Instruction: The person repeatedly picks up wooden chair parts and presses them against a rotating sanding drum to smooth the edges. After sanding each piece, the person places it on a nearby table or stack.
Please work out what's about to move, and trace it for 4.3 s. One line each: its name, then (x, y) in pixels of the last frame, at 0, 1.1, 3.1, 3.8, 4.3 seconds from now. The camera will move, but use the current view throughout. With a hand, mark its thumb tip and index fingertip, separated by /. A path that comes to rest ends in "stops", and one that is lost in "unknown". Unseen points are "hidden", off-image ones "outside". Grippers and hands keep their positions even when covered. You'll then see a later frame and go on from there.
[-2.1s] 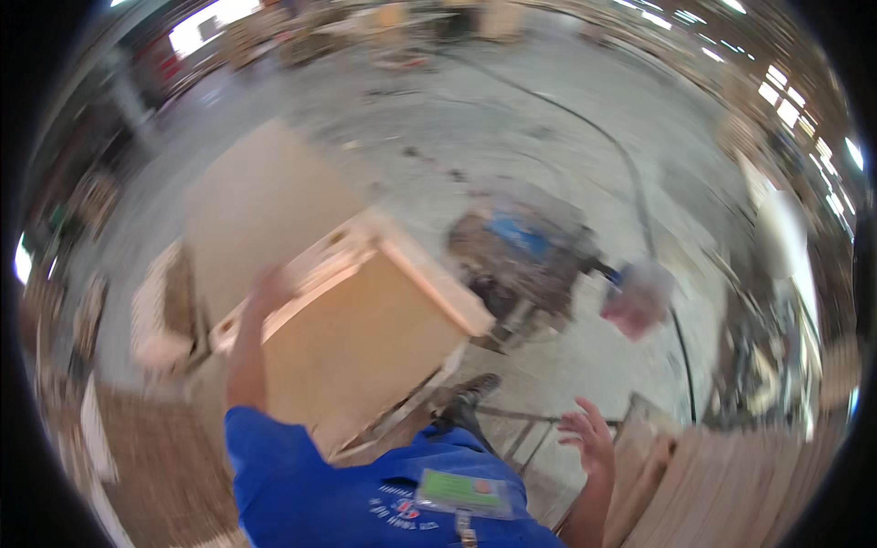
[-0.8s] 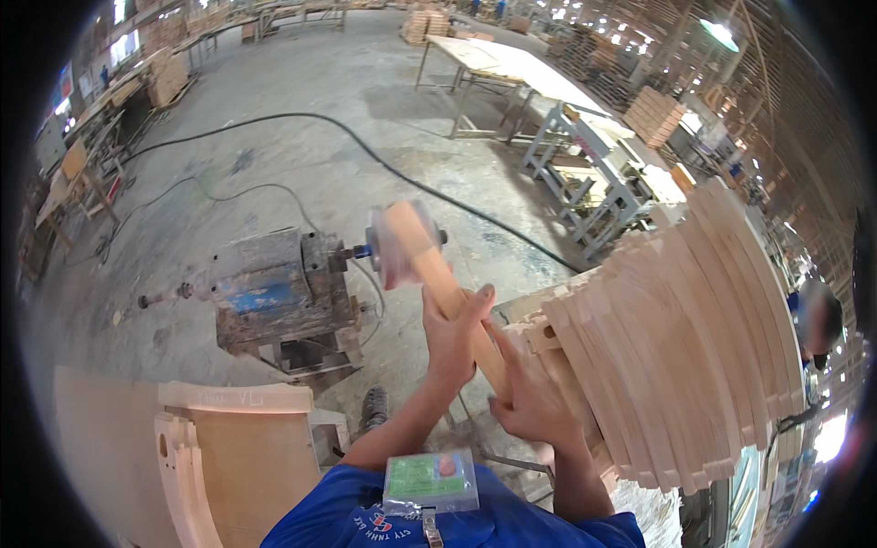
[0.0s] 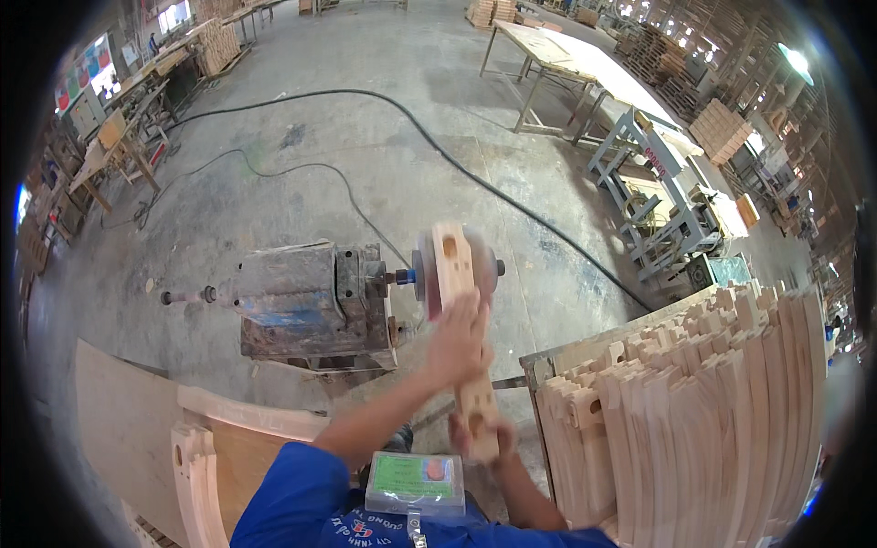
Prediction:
curved wooden chair rail with slots: (465, 342) (478, 358) (445, 345) (477, 362) (480, 373)
left hand: (489, 340)/(485, 305) (501, 367)/(501, 332) (466, 395)/(493, 379) (490, 411)/(493, 376) (507, 394)/(513, 369)
right hand: (492, 419)/(459, 405) (500, 439)/(466, 426) (523, 445)/(522, 382) (468, 440)/(488, 405) (512, 438)/(471, 433)

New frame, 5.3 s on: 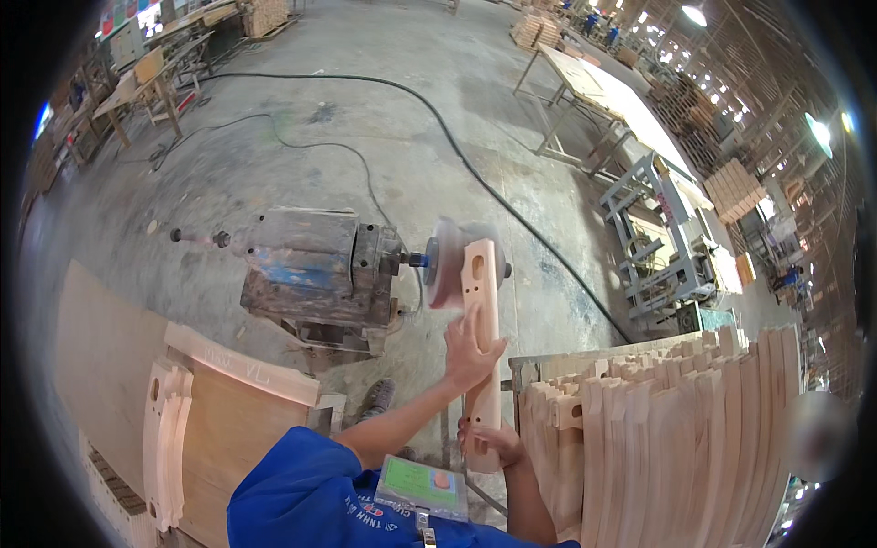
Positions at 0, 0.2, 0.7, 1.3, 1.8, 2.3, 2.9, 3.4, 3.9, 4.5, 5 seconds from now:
curved wooden chair rail with slots: (481, 356) (474, 350) (470, 357) (264, 473) (193, 460) stops
curved wooden chair rail with slots: hidden hidden hidden hidden hidden hidden (782, 431) (566, 469) (487, 349) (458, 318) (466, 302)
left hand: (494, 334)/(482, 305) (486, 334)/(495, 312) (489, 328)/(493, 302) (273, 480)/(252, 456) (205, 454)/(183, 440) (273, 434)/(256, 417) (420, 442)/(423, 421) (534, 462)/(559, 397) (516, 340)/(473, 298) (481, 324)/(483, 294) (472, 320)/(472, 289)
right hand: (473, 430)/(470, 403) (461, 427)/(484, 388) (465, 431)/(469, 405) (458, 434)/(445, 411) (446, 447)/(442, 422) (600, 516)/(629, 484) (762, 483)/(795, 457) (572, 502)/(609, 475) (449, 478)/(452, 456) (466, 396)/(441, 379) (470, 385)/(481, 342)

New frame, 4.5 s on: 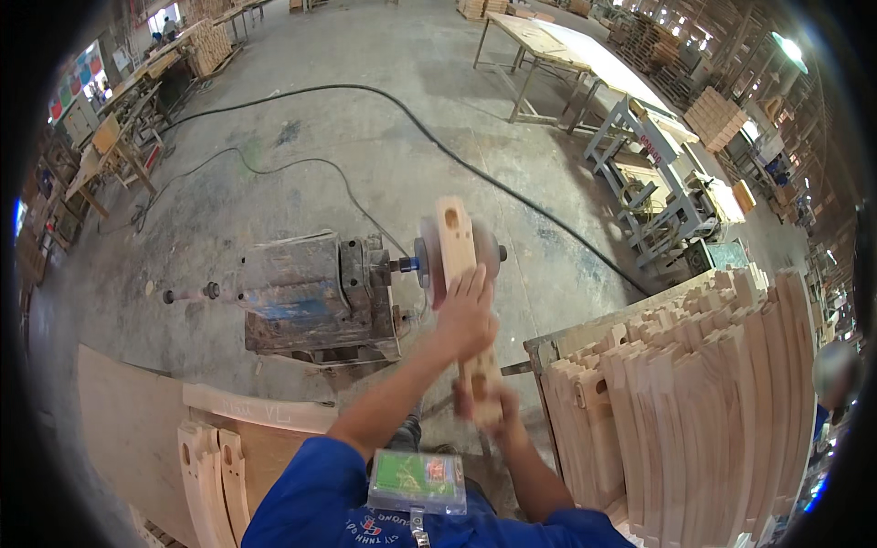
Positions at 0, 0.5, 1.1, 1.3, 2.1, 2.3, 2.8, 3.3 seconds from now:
curved wooden chair rail with slots: (469, 312) (474, 294) (471, 325) (485, 364) (501, 356) (486, 335) (482, 343) (478, 353)
left hand: (493, 314)/(490, 282) (483, 312)/(477, 279) (497, 336)/(496, 304) (508, 377)/(507, 340) (507, 329)/(488, 302) (491, 324)/(488, 292) (490, 316)/(475, 285) (489, 372)/(487, 345)
right hand: (491, 391)/(463, 378) (494, 377)/(497, 332) (499, 405)/(468, 389) (497, 449)/(487, 419) (502, 434)/(507, 393) (493, 425)/(510, 376) (482, 422)/(494, 382) (586, 364)/(552, 353)

